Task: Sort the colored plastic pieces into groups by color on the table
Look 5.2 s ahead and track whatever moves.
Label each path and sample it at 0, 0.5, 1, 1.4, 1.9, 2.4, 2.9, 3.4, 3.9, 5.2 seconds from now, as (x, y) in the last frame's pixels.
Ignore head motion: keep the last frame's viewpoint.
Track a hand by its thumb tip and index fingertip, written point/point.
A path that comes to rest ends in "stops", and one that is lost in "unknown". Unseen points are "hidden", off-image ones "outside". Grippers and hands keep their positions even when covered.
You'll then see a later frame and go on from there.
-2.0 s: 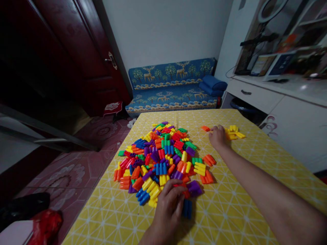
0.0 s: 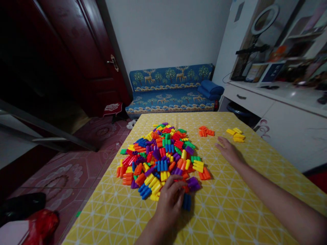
yellow plastic piece: (198, 166) hidden hidden hidden hidden (188, 183) (188, 182) (206, 174) (246, 148) (250, 146)
yellow plastic piece: hidden hidden hidden hidden hidden hidden (155, 184) (181, 177) (184, 179) (223, 165)
left hand: (183, 188)/(189, 187) (173, 187)/(179, 183) (169, 231)/(171, 201) (169, 205)/(173, 196) (176, 185)/(175, 175) (155, 195)/(162, 179) (160, 184)/(161, 175) (184, 177)/(185, 170) (186, 178)/(187, 171) (195, 187)/(196, 175)
right hand: (219, 142)/(220, 135) (184, 173)/(186, 157) (186, 187)/(182, 179) (180, 189)/(178, 176) (181, 190)/(175, 179) (185, 183)/(187, 171) (186, 182)/(187, 171) (206, 170)/(209, 165) (248, 152)/(250, 151) (222, 168)/(224, 165)

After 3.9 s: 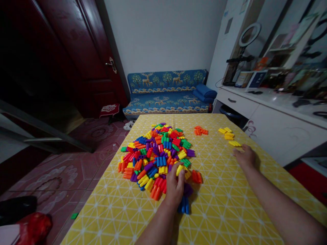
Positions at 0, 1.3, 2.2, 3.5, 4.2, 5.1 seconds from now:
yellow plastic piece: (181, 170) (215, 158) (239, 151) hidden hidden hidden
left hand: (183, 169)/(184, 164) (191, 177)/(191, 168) (189, 177)/(194, 173) (188, 178)/(194, 174) (164, 165)/(166, 160) (158, 165)/(161, 162)
right hand: (237, 148)/(238, 147) (214, 161)/(216, 159) (234, 153)/(235, 158) (215, 149)/(223, 145) (176, 207)/(175, 174) (177, 168)/(177, 160)

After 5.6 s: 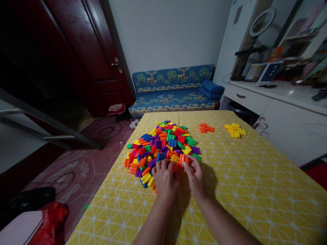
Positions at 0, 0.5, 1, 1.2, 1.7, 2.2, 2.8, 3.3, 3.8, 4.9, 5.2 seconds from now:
orange plastic piece: (184, 160) (185, 160) (198, 157) (199, 157) (206, 153) (209, 133) stops
orange plastic piece: (176, 167) (179, 166) (188, 171) (179, 162) (181, 163) (183, 162) (185, 162) (205, 141) (203, 134) stops
green plastic piece: (197, 157) (197, 157) (197, 157) (197, 157) (197, 157) (197, 157) (197, 157) (197, 157) hidden (190, 166) (183, 166)
left hand: (175, 172)/(177, 165) (181, 167)/(184, 168) (187, 167)/(190, 172) (183, 162)/(183, 165) (185, 164)/(183, 162) (186, 165)/(185, 162) (186, 164)/(187, 168) (186, 165)/(186, 163) (185, 165)/(184, 161) (187, 172)/(189, 162) (177, 168)/(181, 157)
right hand: (185, 162)/(186, 157) (188, 162)/(187, 159) (200, 158)/(202, 154) (201, 157)/(204, 153) (207, 152)/(208, 149) (213, 142)/(213, 139) (194, 160)/(192, 155) (206, 142)/(208, 139) (183, 148)/(179, 142) (191, 170)/(187, 159) (188, 164)/(185, 163)

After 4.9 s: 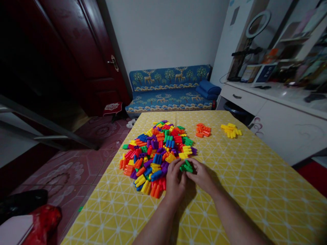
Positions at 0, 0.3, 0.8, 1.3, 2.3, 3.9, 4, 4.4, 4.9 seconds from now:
green plastic piece: (187, 167) (179, 167) (180, 170) (180, 170) hidden hidden hidden hidden hidden
yellow plastic piece: (188, 150) (188, 150) (185, 152) (188, 158) (189, 161) hidden hidden (235, 141) (235, 141)
yellow plastic piece: hidden hidden hidden hidden (180, 166) (187, 167) (186, 167) (188, 166) (190, 164)
left hand: (183, 173)/(186, 163) (174, 170)/(177, 158) (171, 167)/(175, 158) (179, 172)/(180, 163) (185, 169)/(181, 162) (183, 173)/(183, 167) stops
right hand: (188, 171)/(184, 160) (184, 165)/(182, 164) (191, 165)/(179, 154) (187, 161)/(186, 158) (185, 165)/(185, 161) unknown

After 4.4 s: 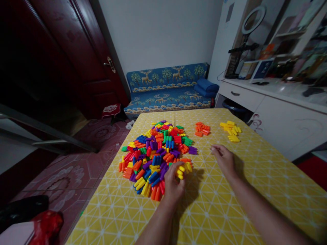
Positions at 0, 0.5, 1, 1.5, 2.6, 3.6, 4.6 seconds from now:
yellow plastic piece: (188, 167) (190, 165) (222, 141) (223, 131) stops
yellow plastic piece: (180, 172) (181, 173) (182, 175) (184, 176) (197, 170) (197, 166) (238, 137)
left hand: (184, 172)/(184, 165) (183, 175)/(184, 166) (181, 182)/(186, 168) (181, 184)/(186, 164) (166, 170)/(169, 158) (182, 174)/(181, 171) (188, 173)/(187, 169)
right hand: (213, 148)/(212, 147) (192, 165)/(192, 159) (224, 147)/(224, 147) (211, 145)/(215, 137) (202, 164)/(196, 165) (203, 162)/(198, 163) (234, 136)/(238, 137)

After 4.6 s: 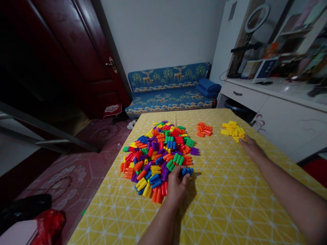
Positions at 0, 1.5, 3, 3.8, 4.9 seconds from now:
blue plastic piece: (187, 171) (190, 174) (195, 173) (197, 170) (252, 145)
blue plastic piece: hidden (156, 183) (186, 177) (189, 169) (246, 144)
left hand: (190, 174)/(188, 170) (149, 184)/(159, 171) (179, 166)/(185, 168) (189, 174)/(185, 159) (189, 169)/(191, 165)
right hand: (236, 137)/(240, 138) (192, 165)/(188, 164) (194, 164)/(190, 164) (189, 166)/(189, 164) (246, 143)/(248, 141)

